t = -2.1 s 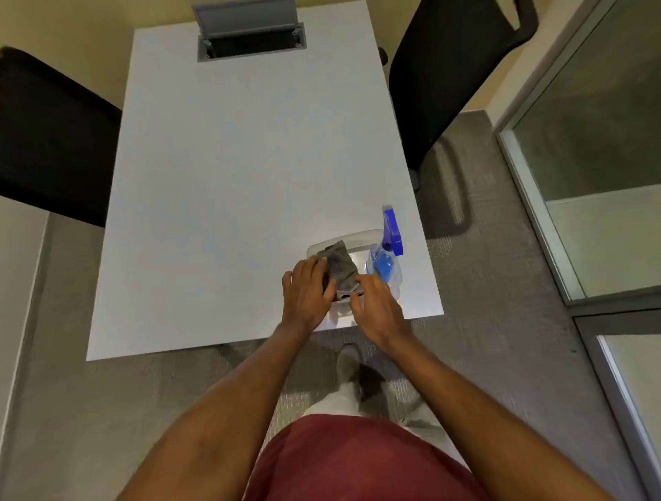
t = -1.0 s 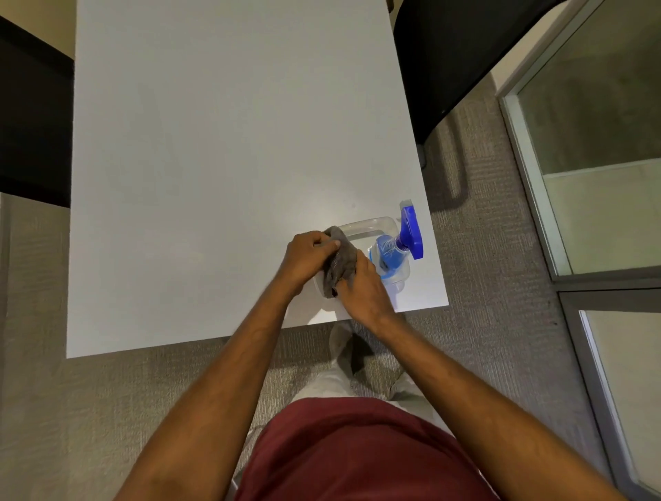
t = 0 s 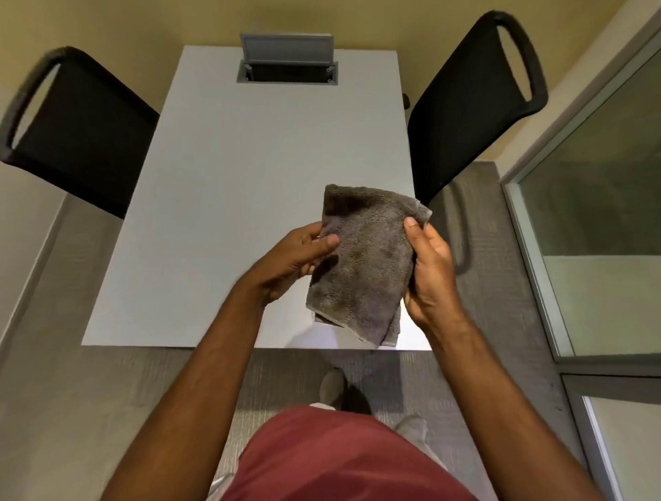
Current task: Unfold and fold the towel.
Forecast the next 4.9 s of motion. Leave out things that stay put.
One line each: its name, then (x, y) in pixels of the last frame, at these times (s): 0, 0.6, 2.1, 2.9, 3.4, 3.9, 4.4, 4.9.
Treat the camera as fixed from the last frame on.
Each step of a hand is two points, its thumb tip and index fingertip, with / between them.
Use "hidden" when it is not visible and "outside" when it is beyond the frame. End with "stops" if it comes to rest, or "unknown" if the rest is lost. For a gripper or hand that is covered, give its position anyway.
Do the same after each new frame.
gray towel: (365, 264) (366, 250) (311, 222) (372, 267) (354, 243) (336, 236) (338, 253) (344, 258)
left hand: (341, 237)/(350, 232) (334, 227)/(327, 213) (282, 192)/(305, 184) (326, 232)/(344, 260) (338, 177)/(358, 187) (319, 187)/(340, 196) (327, 210)/(347, 216) (331, 216)/(349, 222)
right hand: (406, 223)/(395, 216) (392, 238)/(384, 225) (365, 232)/(359, 227) (413, 196)/(396, 173) (436, 196)/(409, 197) (401, 216)/(367, 224) (383, 225)/(363, 225) (381, 235)/(376, 226)

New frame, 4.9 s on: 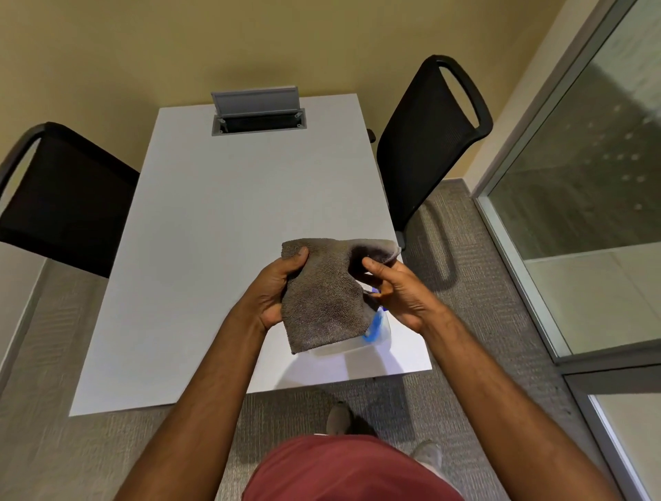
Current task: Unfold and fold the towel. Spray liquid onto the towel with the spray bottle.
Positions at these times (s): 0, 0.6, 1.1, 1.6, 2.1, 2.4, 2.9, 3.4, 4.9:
gray towel: (328, 291) (317, 271) (296, 255) (311, 275) (322, 299) (311, 283) (305, 277) (288, 282) (292, 262)
blue spray bottle: (375, 320) (375, 320) (375, 320) (375, 320) (375, 320) (375, 320) (375, 320) (365, 309) (329, 298)
left hand: (310, 254)/(329, 257) (278, 237)/(293, 240) (253, 208)/(252, 224) (239, 219)/(266, 245) (316, 278)/(323, 273) (300, 264)/(312, 261) (271, 238)/(292, 245) (261, 251)/(278, 252) (258, 229)/(287, 233)
right hand: (361, 265)/(355, 256) (356, 240)/(366, 226) (337, 248)/(344, 230) (335, 227)/(334, 223) (321, 261)/(324, 246) (336, 258)/(337, 241) (362, 237)/(360, 228) (367, 323)/(380, 285) (308, 271)/(325, 288)

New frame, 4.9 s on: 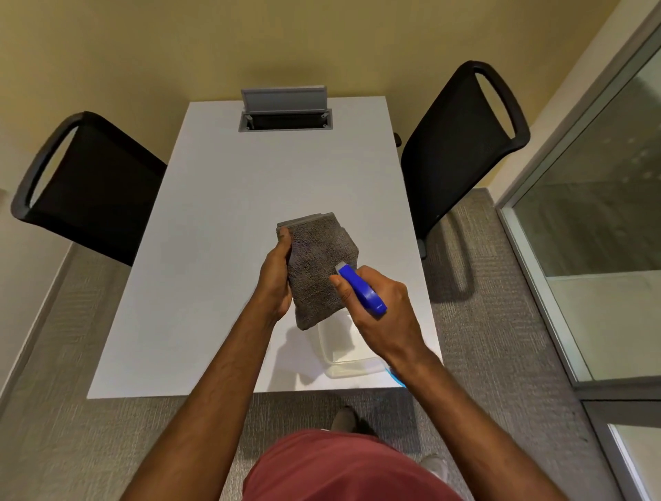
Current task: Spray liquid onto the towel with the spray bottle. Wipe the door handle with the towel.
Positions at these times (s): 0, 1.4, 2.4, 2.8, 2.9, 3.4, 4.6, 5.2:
gray towel: (316, 267) (324, 260) (312, 267) (313, 270) (315, 271) (320, 258) outside outside
blue spray bottle: (374, 320) (382, 335) (409, 322) (389, 316) (392, 316) (400, 320) hidden hidden
left hand: (284, 231)/(313, 236) (286, 226)/(313, 228) (270, 231)/(298, 231) (271, 234)/(301, 233) (272, 233)/(302, 233) (272, 219)/(304, 217) outside outside
right hand: (337, 280)/(351, 298) (334, 287)/(352, 311) (405, 253)/(406, 263) (379, 280)/(387, 278) (380, 281)/(389, 278) (375, 296)/(388, 279) outside outside

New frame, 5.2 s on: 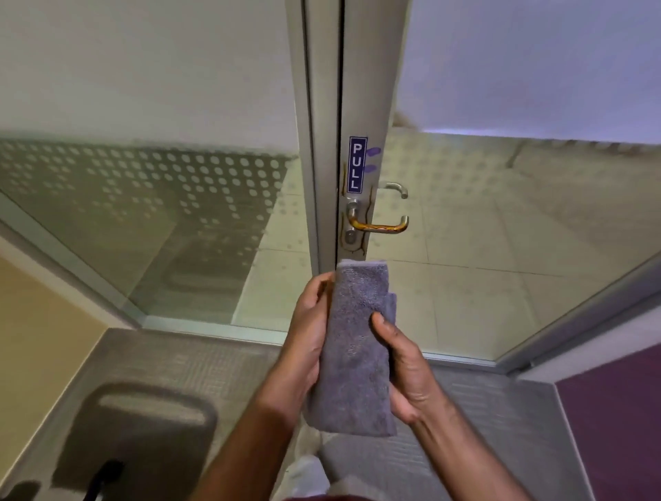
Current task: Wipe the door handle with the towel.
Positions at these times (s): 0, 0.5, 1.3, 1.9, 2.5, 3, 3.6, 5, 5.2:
gray towel: (354, 349) (363, 249) (366, 179) (364, 158) (358, 206) (365, 163) (358, 190) (368, 216) (364, 210)
left hand: (341, 278)/(347, 275) (306, 194)/(306, 186) (334, 102)/(334, 64) stops
right hand: (361, 321)/(334, 310) (352, 255)/(375, 208) (377, 198)/(381, 157) (370, 176)/(382, 139) (355, 218)/(350, 183) (369, 168)/(368, 141) (364, 192)/(362, 168) (340, 223)/(342, 200) (354, 225)/(358, 189)

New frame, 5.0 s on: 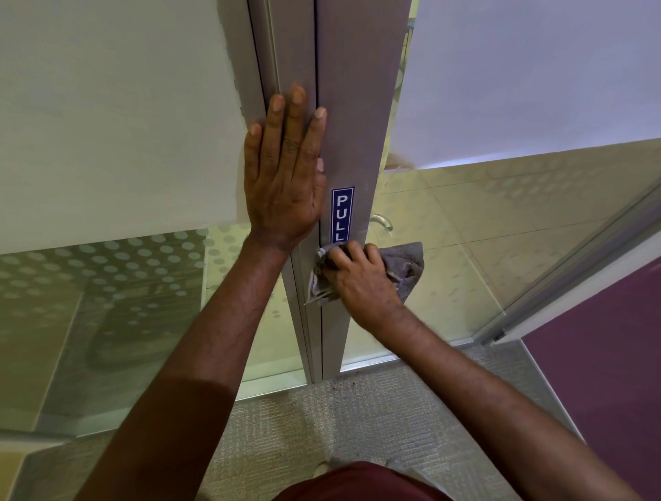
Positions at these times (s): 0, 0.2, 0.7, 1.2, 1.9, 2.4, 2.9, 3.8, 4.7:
gray towel: (367, 272) (361, 266) (363, 270) (357, 282) (372, 281) (382, 278) (393, 281) (406, 269) (395, 272)
right hand: (336, 288)/(328, 257) (352, 287)/(346, 242) (356, 269)/(358, 254) (349, 306)/(340, 257) (340, 290)/(353, 271) (386, 292)/(371, 263) (330, 270)/(355, 272) (412, 288)/(395, 258) (405, 291)/(401, 254)

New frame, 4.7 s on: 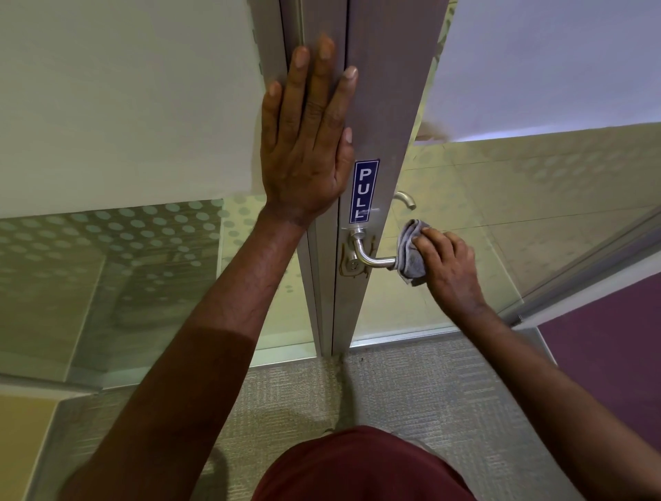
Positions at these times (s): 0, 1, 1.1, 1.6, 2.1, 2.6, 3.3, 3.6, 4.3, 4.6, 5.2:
gray towel: (415, 254) (391, 325) (393, 333) (379, 267) (376, 264) (362, 270) (351, 295) (356, 277) (361, 276) (367, 258) (351, 294)
right hand: (424, 275)/(423, 236) (389, 311)/(374, 301) (388, 317)/(378, 308) (373, 289)/(382, 261) (376, 291)/(372, 259) (355, 280)/(352, 262) (342, 298)/(352, 283) (353, 299)/(370, 262) (362, 306)/(368, 265) (366, 273)/(380, 233) (358, 320)/(364, 281)

